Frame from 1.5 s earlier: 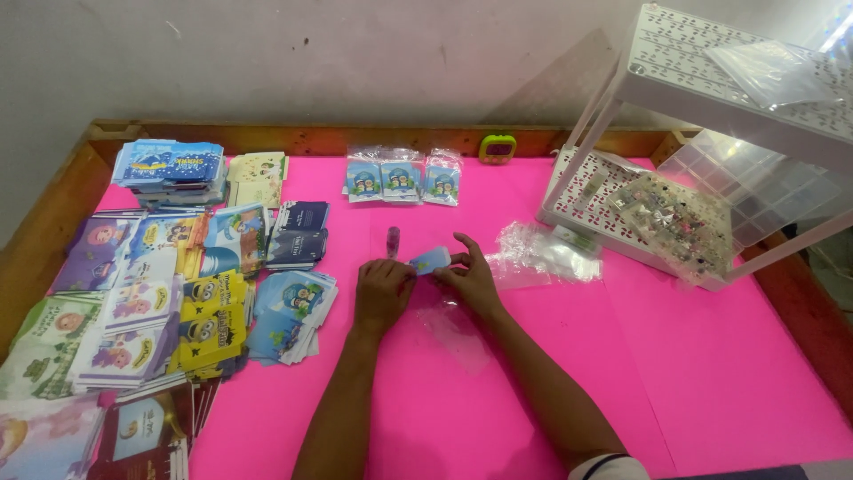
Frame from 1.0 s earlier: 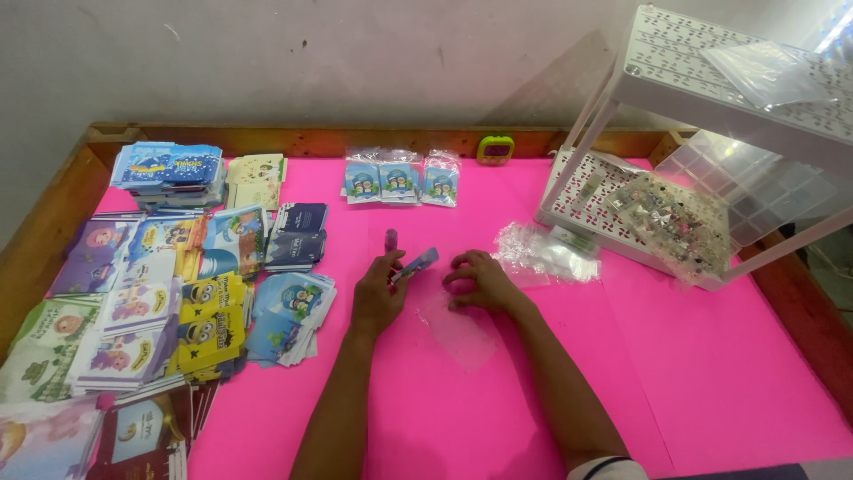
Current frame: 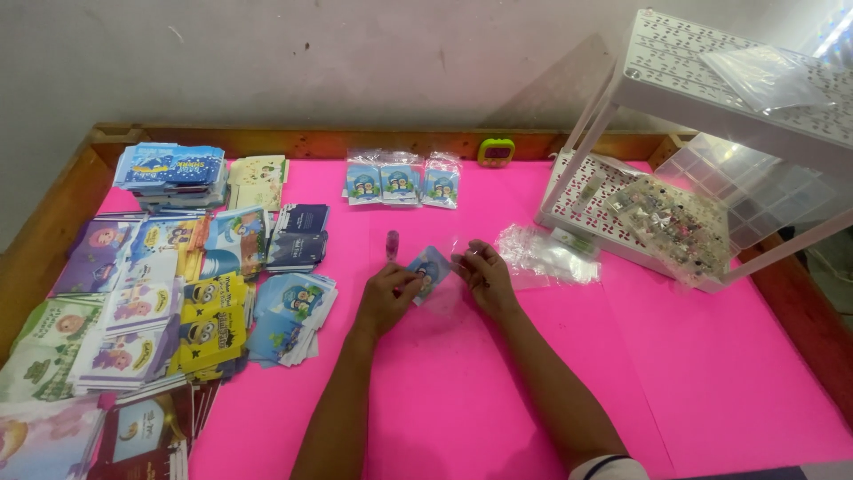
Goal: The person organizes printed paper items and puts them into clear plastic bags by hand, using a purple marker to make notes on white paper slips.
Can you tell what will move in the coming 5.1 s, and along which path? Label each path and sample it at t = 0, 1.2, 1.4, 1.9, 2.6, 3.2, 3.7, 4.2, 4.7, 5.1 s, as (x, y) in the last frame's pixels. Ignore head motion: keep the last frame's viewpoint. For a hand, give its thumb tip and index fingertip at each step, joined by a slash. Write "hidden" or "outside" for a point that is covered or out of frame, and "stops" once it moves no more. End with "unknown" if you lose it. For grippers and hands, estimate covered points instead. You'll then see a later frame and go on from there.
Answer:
folded blue cartoon envelope: (428, 271) (433, 301) (432, 295) (427, 284) (429, 282) (431, 283) (429, 286) (429, 265) (424, 268) (423, 270)
small clear plastic bag: (445, 291) (453, 305) (456, 301) (450, 313) (452, 329) (436, 324) (425, 333) (446, 332) (440, 338) (443, 340)
left hand: (419, 281)/(421, 279) (428, 297)/(424, 301) (424, 290)/(421, 299) (421, 283)/(416, 288) (421, 277)/(427, 282) (427, 283)/(424, 286) (425, 285)/(421, 289) (410, 278)/(419, 269) (415, 283)/(416, 257) (420, 291)/(404, 242)
right hand: (467, 255)/(471, 245) (449, 277)/(447, 274) (464, 272)/(455, 266) (465, 306)/(450, 277) (465, 307)/(445, 277) (444, 303)/(436, 280) (437, 309)/(437, 302) (448, 308)/(444, 304) (450, 313)/(440, 309) (443, 309)/(437, 307)

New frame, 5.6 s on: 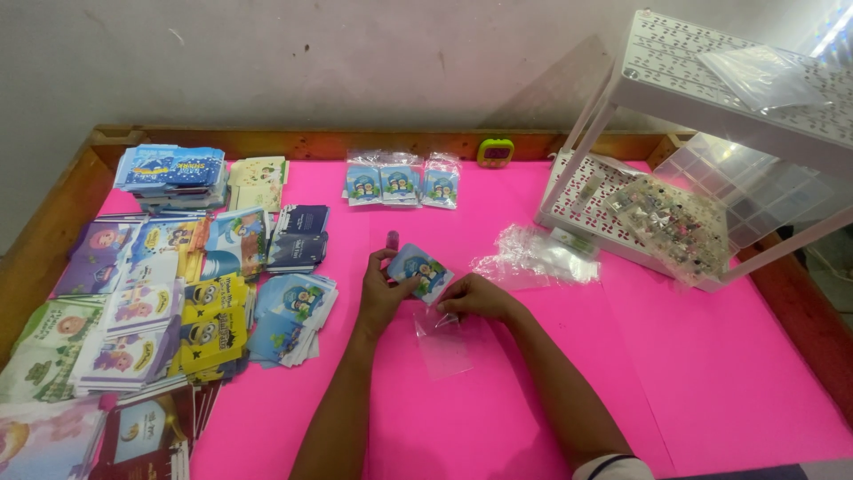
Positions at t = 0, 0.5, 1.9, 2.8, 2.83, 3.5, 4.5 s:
folded blue cartoon envelope: (420, 273) (427, 282) (424, 279) (433, 287) (434, 287) (438, 292) (447, 302)
small clear plastic bag: (443, 339) (450, 332) (449, 330) (451, 328) stops
left hand: (420, 279)/(396, 252) (419, 283)/(414, 256) (411, 282)/(410, 253) (419, 282)/(424, 260) (419, 282)/(425, 260) (417, 279)/(422, 264) (429, 286)/(427, 280)
right hand: (440, 311)/(438, 307) (445, 292)/(446, 300) (445, 292)/(446, 293) (447, 308)/(437, 273) (446, 307)/(437, 274) (447, 305)/(440, 255) (450, 297)/(444, 259)

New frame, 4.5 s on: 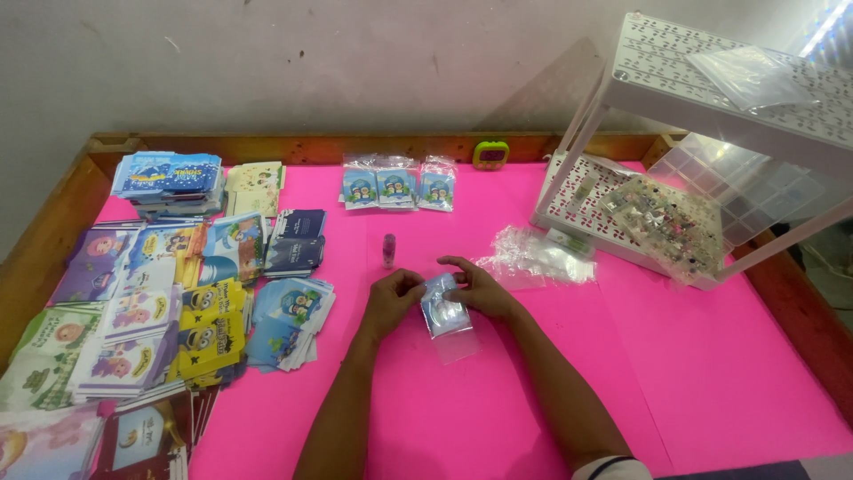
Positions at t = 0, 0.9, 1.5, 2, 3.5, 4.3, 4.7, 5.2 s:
folded blue cartoon envelope: (444, 304) (444, 302) (446, 306) (446, 305) (449, 310) (446, 304) (446, 303) (467, 241)
small clear plastic bag: (449, 324) (449, 317) (449, 314) (447, 309) (448, 307) (445, 302) (444, 302) (467, 240)
right hand: (448, 299)/(440, 261) (444, 302)/(436, 262) (445, 299)/(439, 263) (442, 301)/(437, 265) (443, 300)/(437, 261) (443, 302)/(435, 261) (441, 303)/(434, 264) (479, 244)/(485, 234)

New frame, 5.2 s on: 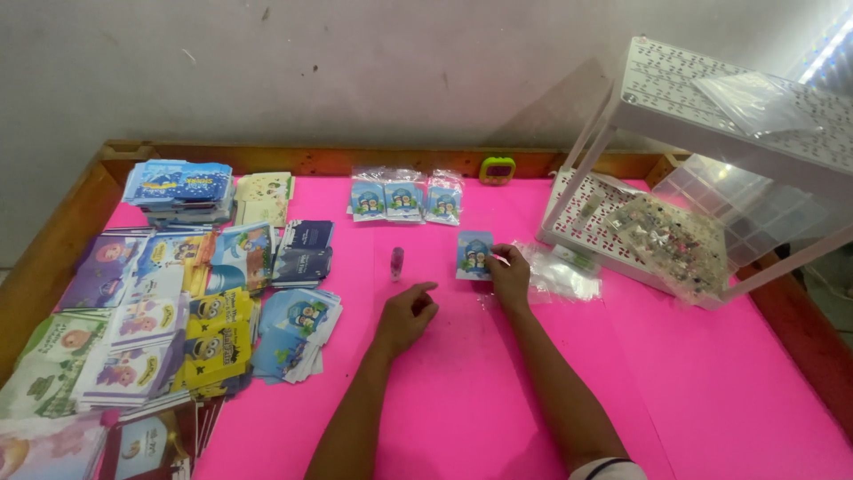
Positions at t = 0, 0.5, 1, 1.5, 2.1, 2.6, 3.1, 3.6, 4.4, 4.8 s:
folded blue cartoon envelope: (475, 256) (457, 204) (448, 203) stops
small clear plastic bag: (475, 255) (457, 200) (448, 199) stops
purple glue stick: (397, 263) (397, 263) (397, 263) (397, 263) (397, 263) (397, 263) (397, 263) (397, 263) (407, 267) (414, 273)
unfolded blue envelope sheet with white back: (295, 329) (295, 329) (295, 329) (295, 329) (290, 328) (328, 318) (441, 301) (427, 322) (421, 330) (422, 331)
left hand: (435, 308)/(436, 289) (438, 307)/(444, 294) (437, 306)/(443, 294) (439, 309)/(443, 304) (347, 314)/(331, 291) (385, 295)/(382, 305) (416, 305)/(410, 291) (408, 283)/(381, 257) (401, 278)/(402, 257) (398, 277)/(411, 258)
right hand: (487, 260)/(493, 250) (451, 227)/(471, 194) (441, 226)/(462, 192) (440, 239)/(463, 205) (430, 293)/(451, 250) (424, 311)/(430, 282) (460, 282)/(461, 272) (448, 293)/(449, 280) (445, 297)/(444, 288) (450, 313)/(448, 283)

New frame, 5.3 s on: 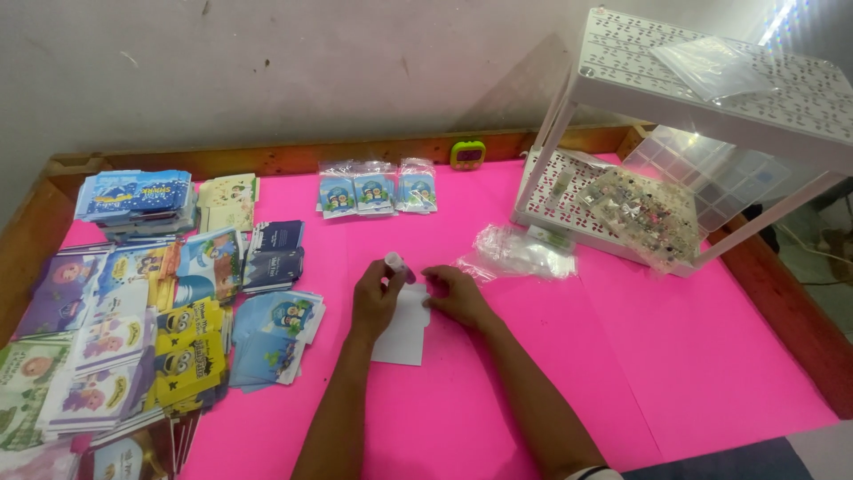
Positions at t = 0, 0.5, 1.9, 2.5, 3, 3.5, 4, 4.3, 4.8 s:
purple glue stick: (399, 267) (425, 277) (356, 270) (379, 278) (379, 289) (357, 288) (358, 265) stops
left hand: (405, 272)/(404, 271) (428, 286)/(420, 277) (358, 267)/(364, 276) (381, 283)/(378, 278) (380, 300)/(375, 295) (350, 280)/(349, 265) (369, 271)/(360, 269) stops
right hand: (427, 304)/(422, 272) (423, 304)/(420, 267) (418, 310)/(422, 300) (418, 311)/(423, 301) (417, 310)/(422, 300) (419, 311)/(422, 289) (419, 312)/(417, 283) (418, 312)/(418, 283) (417, 311)/(415, 291)

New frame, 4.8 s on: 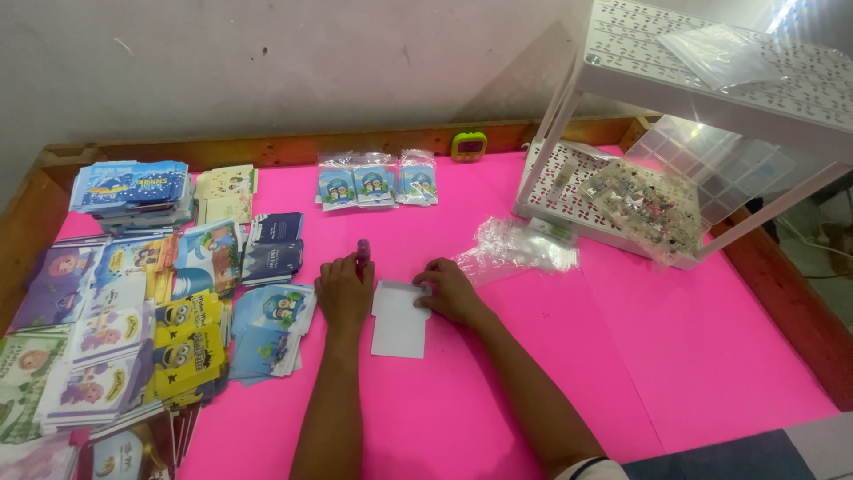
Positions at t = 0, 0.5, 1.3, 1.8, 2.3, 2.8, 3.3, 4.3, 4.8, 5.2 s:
left hand: (369, 264)/(356, 257) (365, 271)/(355, 258) (368, 294)/(369, 292) (378, 294)/(377, 292) (378, 293)/(381, 289) (382, 285)/(382, 283) (379, 302)/(380, 281) (381, 307)/(387, 289) (380, 308)/(389, 292) (383, 307)/(381, 295)
right hand: (417, 303)/(415, 283) (418, 301)/(408, 292) (408, 303)/(388, 289) (408, 303)/(388, 289) (409, 302)/(389, 288) (409, 303)/(389, 289) (411, 302)/(390, 289) (409, 365)/(405, 335) (408, 351)/(403, 330) (399, 356)/(394, 325)

